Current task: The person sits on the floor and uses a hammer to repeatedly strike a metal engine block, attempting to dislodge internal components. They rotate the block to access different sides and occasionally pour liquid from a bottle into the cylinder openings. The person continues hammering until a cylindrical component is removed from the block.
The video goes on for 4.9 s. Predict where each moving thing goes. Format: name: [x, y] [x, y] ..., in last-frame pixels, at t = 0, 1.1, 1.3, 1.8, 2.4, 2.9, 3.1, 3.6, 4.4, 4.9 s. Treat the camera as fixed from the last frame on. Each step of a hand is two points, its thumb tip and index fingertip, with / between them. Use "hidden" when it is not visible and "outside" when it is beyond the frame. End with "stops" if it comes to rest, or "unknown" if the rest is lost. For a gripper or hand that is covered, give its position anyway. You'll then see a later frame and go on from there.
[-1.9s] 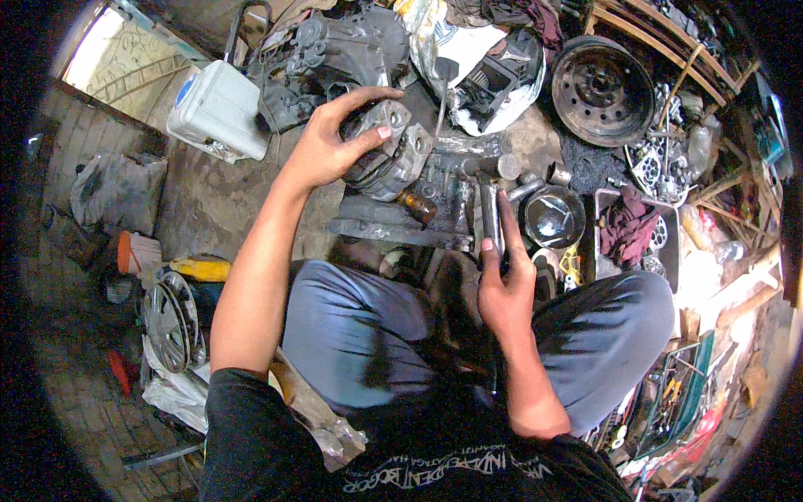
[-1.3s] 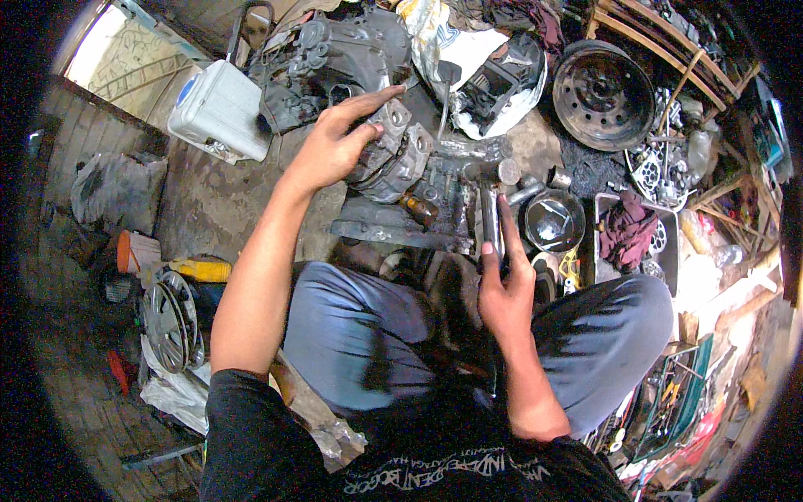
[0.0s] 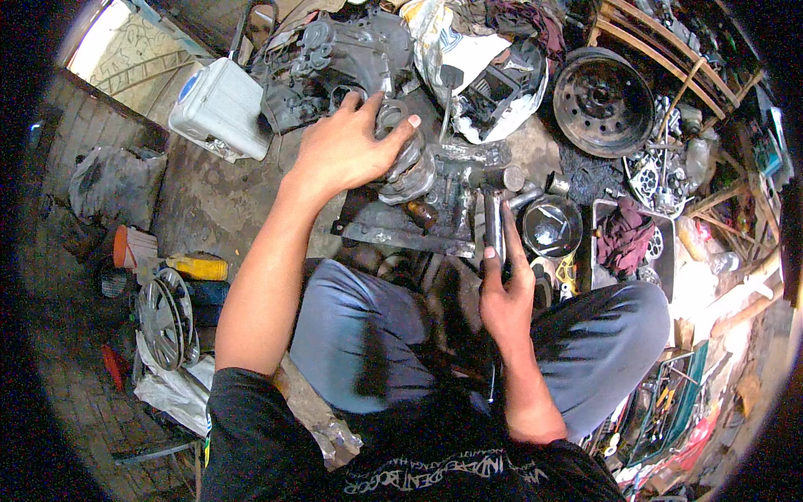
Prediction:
steel-handled hammer: hidden [475, 235] [479, 236] [474, 229] [479, 218] [500, 223] [467, 227] [481, 211] [476, 196] [493, 199]
metal engine block with cylinder bores: [400, 156] [414, 151] [419, 154] [414, 159] [410, 162] [434, 160] [415, 154] [403, 154] [398, 147] [412, 143]
left hand: [412, 124]/[374, 92] [435, 150]/[396, 94] [437, 140]/[403, 98] [419, 119]/[406, 103] [402, 116]/[404, 108] [421, 114]/[428, 109] [391, 100]/[412, 107] [376, 93]/[398, 106] [363, 89]/[388, 100] [384, 84]/[410, 93]

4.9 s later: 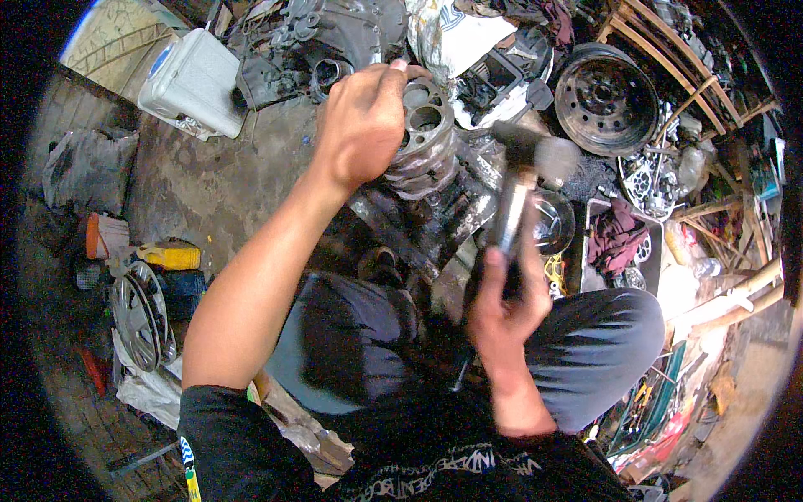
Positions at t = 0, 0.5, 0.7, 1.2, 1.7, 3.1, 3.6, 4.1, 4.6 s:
steel-handled hammer: [512, 213] [480, 216] [515, 210] [525, 215] [466, 213] [485, 209] [514, 213] [471, 212] [486, 214]
metal engine block with cylinder bores: [419, 138] [420, 135] [424, 139] [423, 139] [405, 138] [398, 142] [410, 141] stops
left hand: [393, 65]/[420, 77] [399, 62]/[419, 79] [403, 62]/[422, 80] [407, 61]/[423, 80] [372, 70]/[398, 84] [360, 80]/[387, 81] [378, 78]/[403, 80] [380, 70]/[402, 78] [373, 64]/[392, 74]
right hand: [490, 245]/[515, 200] [484, 248]/[501, 206] [505, 246]/[532, 198] [505, 248]/[538, 202] [473, 248]/[490, 206] [483, 246]/[502, 198] [494, 245]/[524, 196] [478, 244]/[498, 192] [487, 243]/[507, 192]

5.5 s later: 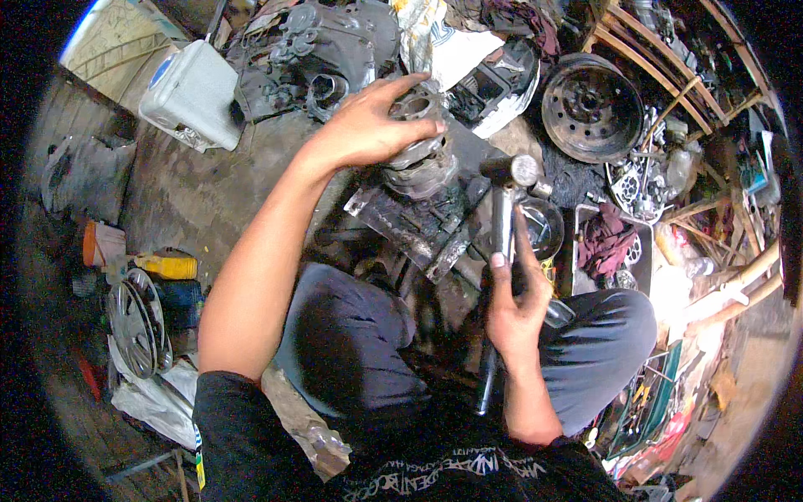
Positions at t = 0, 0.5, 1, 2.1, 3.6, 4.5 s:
steel-handled hammer: [502, 223] [647, 207] [627, 189] [551, 246] [539, 291] [532, 273]
metal engine block with cylinder bores: [419, 146] [433, 145] [435, 152] [478, 172] [500, 173] [505, 156]
left hand: [439, 118]/[419, 79] [474, 127]/[438, 78] [466, 130]/[424, 83] [501, 135]/[461, 93] [505, 150]/[490, 117] [522, 173]/[498, 108]
right hand: [500, 258]/[519, 212] [642, 245]/[656, 191] [625, 229]/[635, 174] [556, 278]/[563, 230] [539, 320]/[554, 272] [535, 303]/[552, 255]

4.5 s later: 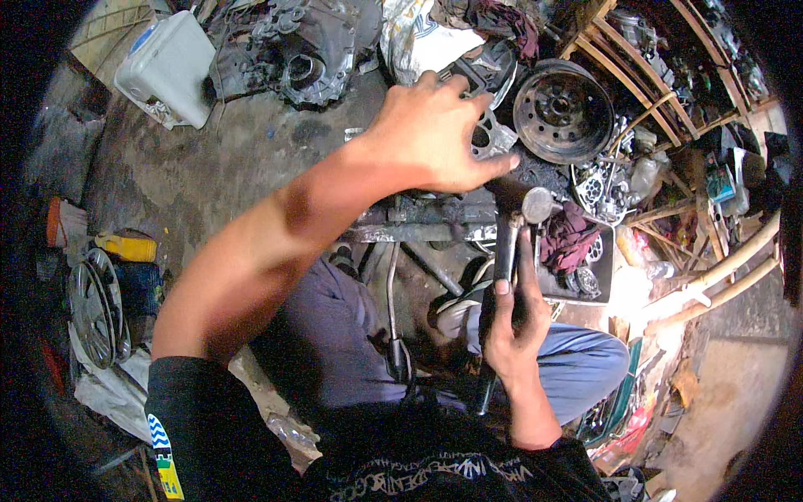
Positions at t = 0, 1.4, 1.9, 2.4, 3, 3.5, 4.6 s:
steel-handled hammer: [506, 254] [515, 238] [479, 225] [495, 227] [477, 221] [487, 222] [479, 232]
metal engine block with cylinder bores: [483, 141] [451, 141] [452, 135] [441, 143] [435, 136] [448, 141] [414, 133]
left hand: [499, 158]/[480, 95] [474, 127]/[444, 90] [471, 124]/[438, 88] [458, 97]/[438, 82] [443, 94]/[430, 80] [456, 102]/[444, 89] [433, 79]/[422, 74]
right hand: [508, 284]/[525, 237] [504, 272]/[523, 220] [496, 268]/[514, 214] [494, 266]/[515, 210] [491, 257]/[502, 209] [491, 261]/[507, 205] [468, 261]/[497, 207]

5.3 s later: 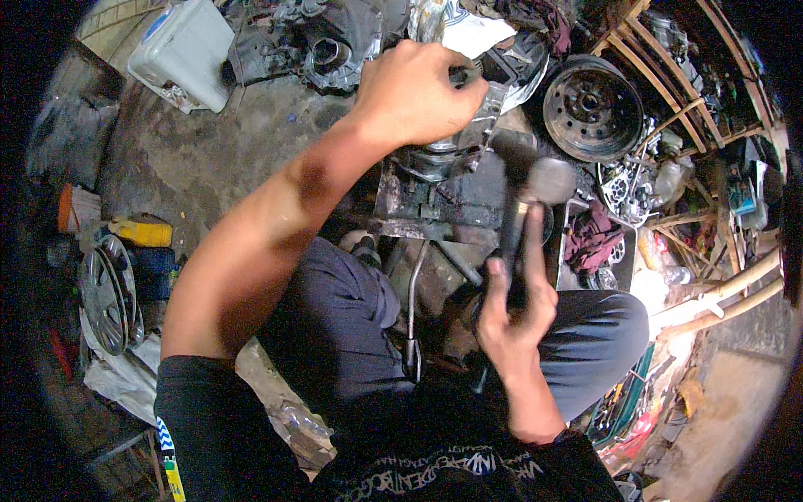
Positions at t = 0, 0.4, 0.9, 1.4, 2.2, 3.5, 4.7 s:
steel-handled hammer: [512, 230] [488, 232] [522, 233] [552, 239] [572, 244] [563, 231] [566, 256]
metal engine block with cylinder bores: [449, 133] [448, 131] [454, 136] [454, 131] [458, 128] [491, 137] [517, 175]
left hand: [471, 83]/[457, 66] [470, 81]/[455, 66] [488, 94]/[473, 77] [490, 146]/[483, 87] [463, 131]/[475, 73] [492, 128]/[509, 88] [538, 167]/[547, 152]
right hand: [497, 260]/[526, 205] [490, 269]/[508, 214] [510, 269]/[551, 215] [539, 269]/[569, 226] [560, 275]/[589, 233] [550, 258]/[575, 221] [561, 292]/[575, 246]

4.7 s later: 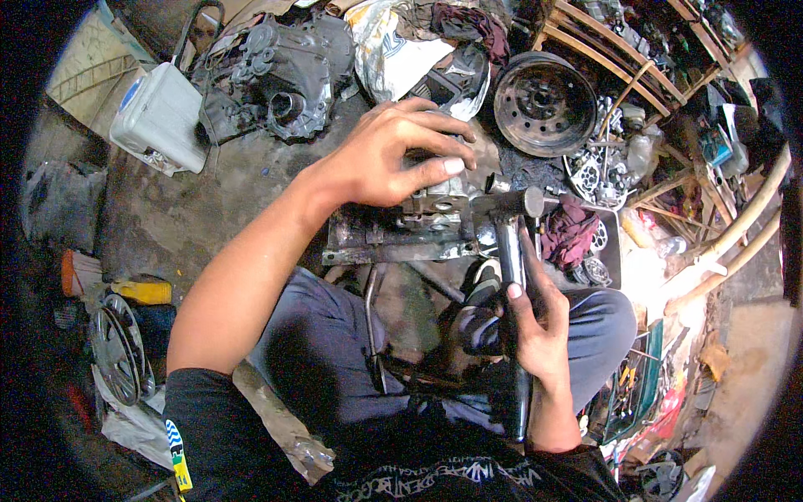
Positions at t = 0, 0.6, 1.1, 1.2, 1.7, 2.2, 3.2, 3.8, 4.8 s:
steel-handled hammer: [511, 254] [496, 252] [492, 246] [491, 246] [482, 250] [499, 248] [481, 239] [470, 254] [461, 257]
metal engine block with cylinder bores: [434, 188] [420, 179] [418, 179] [419, 180] [427, 178] [426, 188] [425, 180] [416, 157] [409, 139]
left hand: [448, 176]/[463, 159] [429, 136]/[444, 105] [437, 170]/[461, 118] [441, 168]/[465, 121] [443, 181]/[473, 131] [446, 170]/[471, 122] [447, 139]/[453, 109] [433, 160]/[429, 102] [428, 127]/[393, 84]
right hand: [510, 290]/[519, 242] [496, 280]/[510, 234] [493, 272]/[508, 229] [492, 272]/[508, 228] [485, 276]/[496, 232] [497, 273]/[513, 224] [485, 269]/[500, 223] [472, 282]/[482, 240] [467, 290]/[480, 241]

